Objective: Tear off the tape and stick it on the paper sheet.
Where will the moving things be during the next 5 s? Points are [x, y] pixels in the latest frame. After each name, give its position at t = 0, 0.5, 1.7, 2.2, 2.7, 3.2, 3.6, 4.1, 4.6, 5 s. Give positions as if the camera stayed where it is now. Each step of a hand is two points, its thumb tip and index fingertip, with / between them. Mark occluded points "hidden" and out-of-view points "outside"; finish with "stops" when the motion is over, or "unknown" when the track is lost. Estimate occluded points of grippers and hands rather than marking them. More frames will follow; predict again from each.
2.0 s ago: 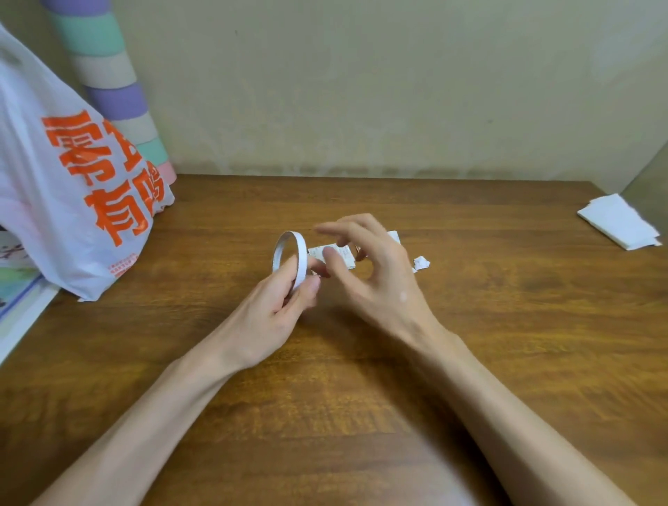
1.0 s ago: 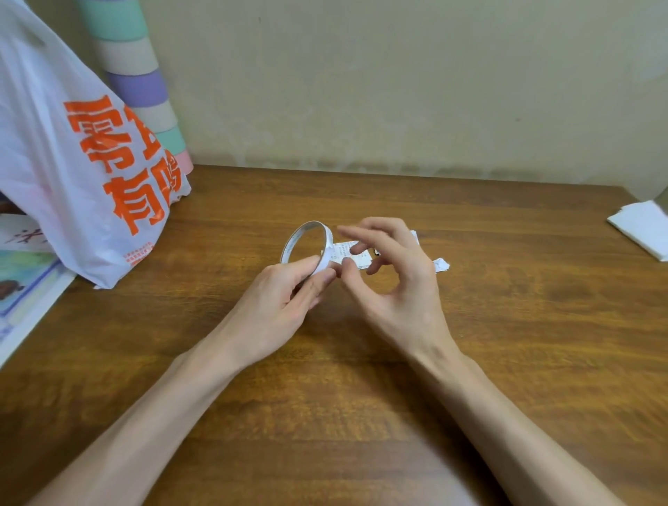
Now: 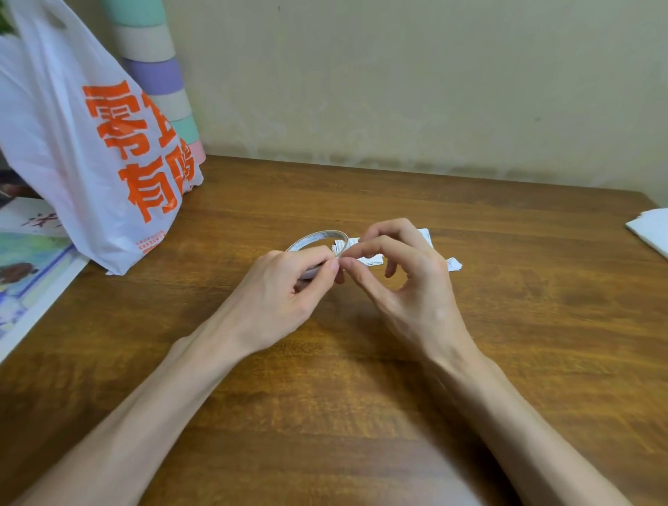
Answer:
white tape roll: [316, 250] [332, 274] [294, 244] stops
small piece of double-sided tape: hidden [351, 237] [348, 226] [328, 226] stops
left hand: [336, 262]/[342, 285] [324, 246]/[321, 280] [333, 242]/[345, 240] [327, 239]/[334, 237] [323, 237]/[334, 246] stops
right hand: [348, 262]/[350, 260] [358, 242]/[354, 249] [371, 239]/[354, 231] [354, 250]/[336, 237] stops

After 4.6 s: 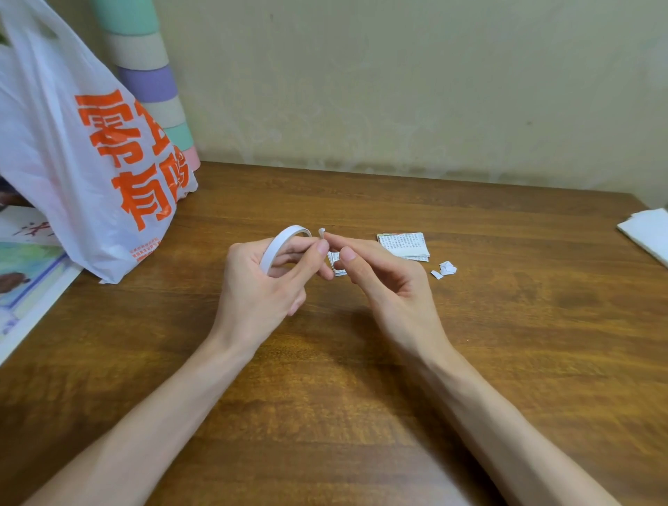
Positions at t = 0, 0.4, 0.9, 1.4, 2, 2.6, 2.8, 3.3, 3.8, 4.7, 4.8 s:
white tape roll: [285, 247] [285, 247] [285, 247] [277, 245] [277, 246] [277, 246] [279, 246] [280, 249] [279, 247] [323, 258] [318, 258]
small piece of double-sided tape: [322, 233] [322, 233] [321, 233] [322, 231] [321, 234] [321, 243] [324, 248] [327, 245] [378, 244] [446, 244] [447, 241]
white tape backing scrap: hidden hidden hidden hidden hidden hidden hidden [327, 251] [322, 255] [450, 267] [450, 267]
left hand: [318, 246]/[325, 251] [316, 245]/[326, 252] [317, 246]/[325, 252] [320, 246]/[320, 245] [316, 248]/[320, 249] [317, 256]/[318, 257] [318, 260]/[320, 258] [321, 253]/[323, 253] [313, 265]/[314, 264] [338, 255]/[352, 229] [339, 255]/[347, 221]
right hand: [348, 257]/[330, 244] [348, 256]/[330, 243] [349, 259]/[331, 244] [345, 258]/[330, 242] [341, 260]/[326, 238] [350, 254]/[328, 258] [359, 251]/[335, 269] [357, 253]/[337, 273] [382, 238]/[364, 253] [473, 265]/[448, 244] [473, 261]/[451, 240]

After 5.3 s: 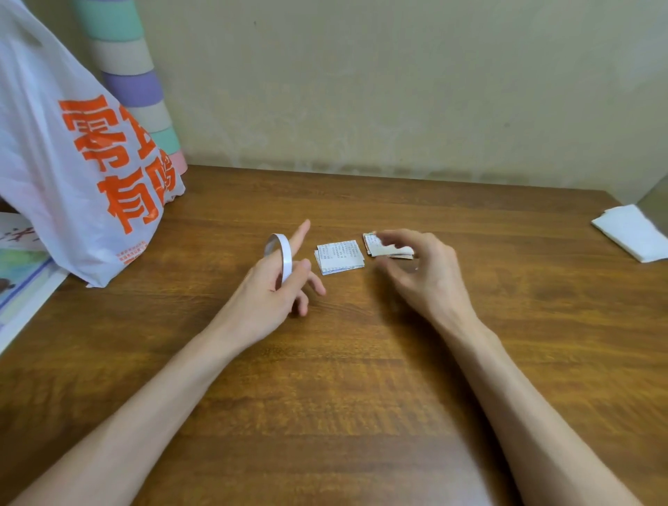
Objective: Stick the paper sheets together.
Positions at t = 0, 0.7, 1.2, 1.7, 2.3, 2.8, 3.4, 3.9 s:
white tape roll: [279, 258] [263, 254] [263, 256] [273, 259] [278, 266] [279, 267] [285, 261] [285, 260]
small piece of double-sided tape: [388, 234] [326, 226] [310, 237] [350, 233] [361, 257] [354, 255] [338, 258] [336, 256]
small printed paper sheet: [340, 257] [333, 258] [337, 272] [340, 268] [345, 298] [346, 304] stops
left hand: [311, 258]/[305, 214] [300, 252]/[306, 239] [313, 254]/[305, 228] [322, 265]/[319, 270] [314, 278]/[305, 289] [314, 274]/[312, 277] [326, 275]/[331, 251] [326, 275]/[331, 255]
right hand: [382, 260]/[377, 236] [324, 253]/[330, 222] [315, 277]/[317, 234] [348, 263]/[354, 239] [359, 289]/[361, 255] [357, 298]/[353, 254] [354, 291]/[335, 267] [348, 289]/[330, 263]

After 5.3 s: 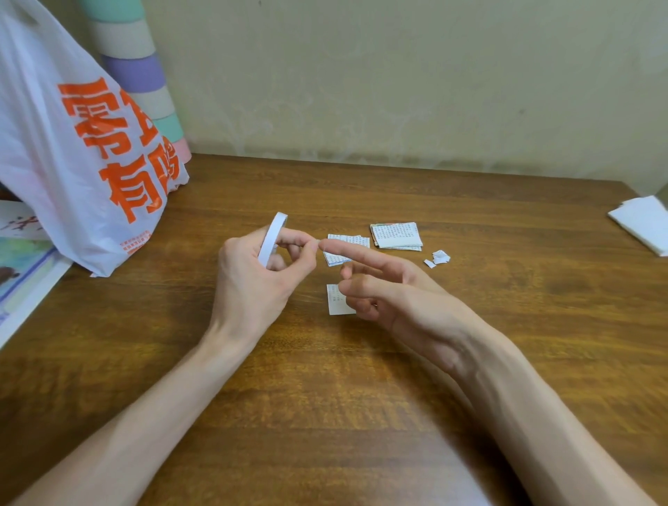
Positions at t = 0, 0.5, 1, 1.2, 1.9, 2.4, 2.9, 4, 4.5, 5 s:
white tape roll: [272, 240] [289, 245] [293, 250] [296, 251] [290, 250] [294, 252] [295, 254] [280, 248] [292, 255] [299, 255]
small piece of double-sided tape: [319, 244] [337, 242] [341, 246] [342, 248] [341, 246] [346, 248] [345, 250] [352, 281] [351, 293] [351, 295]
left hand: [312, 245]/[310, 246] [325, 242]/[326, 247] [327, 244]/[334, 248] [331, 246]/[338, 250] [324, 243]/[330, 248] [328, 246]/[334, 250] [329, 246]/[335, 248] [336, 297]/[336, 269] [344, 311]/[336, 290] [342, 313]/[344, 293]
right hand: [336, 292]/[317, 251] [369, 243]/[364, 237] [349, 255]/[350, 255] [351, 249]/[352, 255] [350, 255]/[354, 245] [361, 245]/[359, 254] [355, 249]/[356, 258] [369, 257]/[360, 288] [362, 270]/[358, 298] [365, 271]/[360, 297]

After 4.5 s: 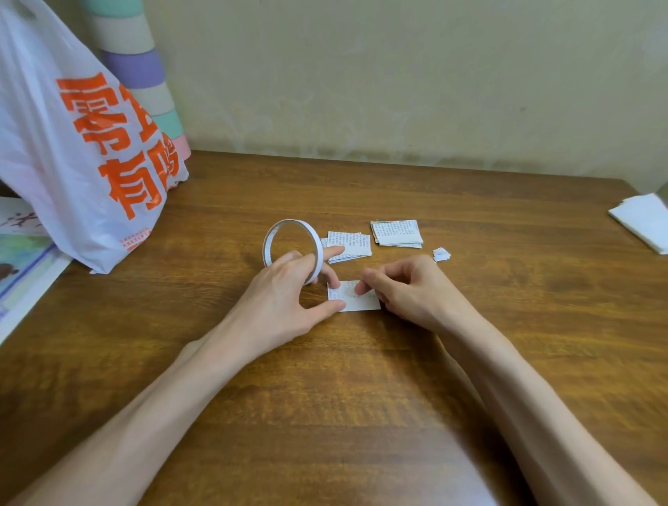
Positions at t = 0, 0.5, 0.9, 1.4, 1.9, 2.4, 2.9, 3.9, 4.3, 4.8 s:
white tape roll: [292, 251] [300, 252] [304, 255] [305, 257] [303, 257] [305, 259] [304, 260] [295, 265] stops
left hand: [345, 308]/[337, 287] [342, 310]/[344, 290] [342, 307]/[350, 289] [343, 303]/[352, 291] [343, 304]/[349, 289] [343, 301]/[357, 266] [343, 301]/[357, 267] [346, 300]/[332, 287] [346, 299]/[333, 282] [344, 300]/[330, 278]
right hand: [362, 267]/[358, 295] [365, 268]/[360, 295] [363, 268]/[356, 295] [363, 268]/[357, 294] [371, 272]/[364, 296] [361, 279]/[371, 288] [363, 286]/[365, 288] [353, 287]/[361, 287] [346, 288]/[359, 270] [362, 263]/[366, 258]

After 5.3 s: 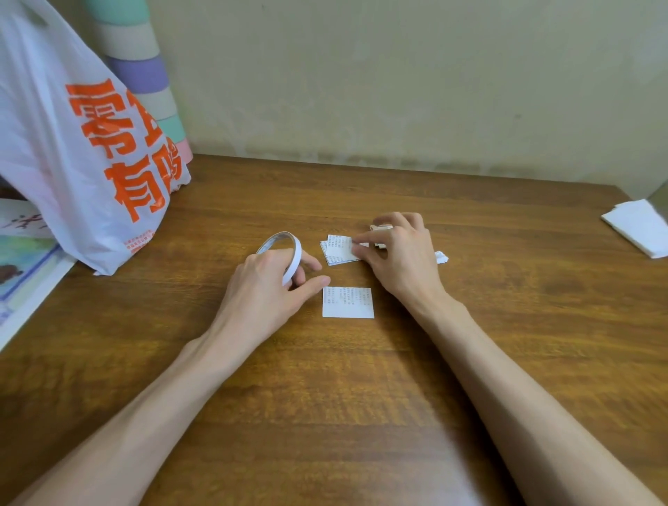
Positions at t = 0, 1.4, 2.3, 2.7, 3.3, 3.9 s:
white tape roll: [280, 257] [270, 247] [293, 256] [297, 259] [281, 254] [283, 257]
small printed paper sheet: [344, 248] [336, 247] [346, 266] [351, 275] [352, 293] [348, 298]
left hand: [327, 276]/[318, 270] [307, 249]/[308, 246] [327, 262]/[327, 272] [332, 267]/[328, 277] [321, 288]/[326, 248] [321, 301]/[327, 242]
right hand: [356, 241]/[355, 235] [345, 249]/[347, 254] [358, 251]/[362, 263] [358, 258]/[375, 275] [367, 275]/[370, 282] [364, 279]/[366, 287]

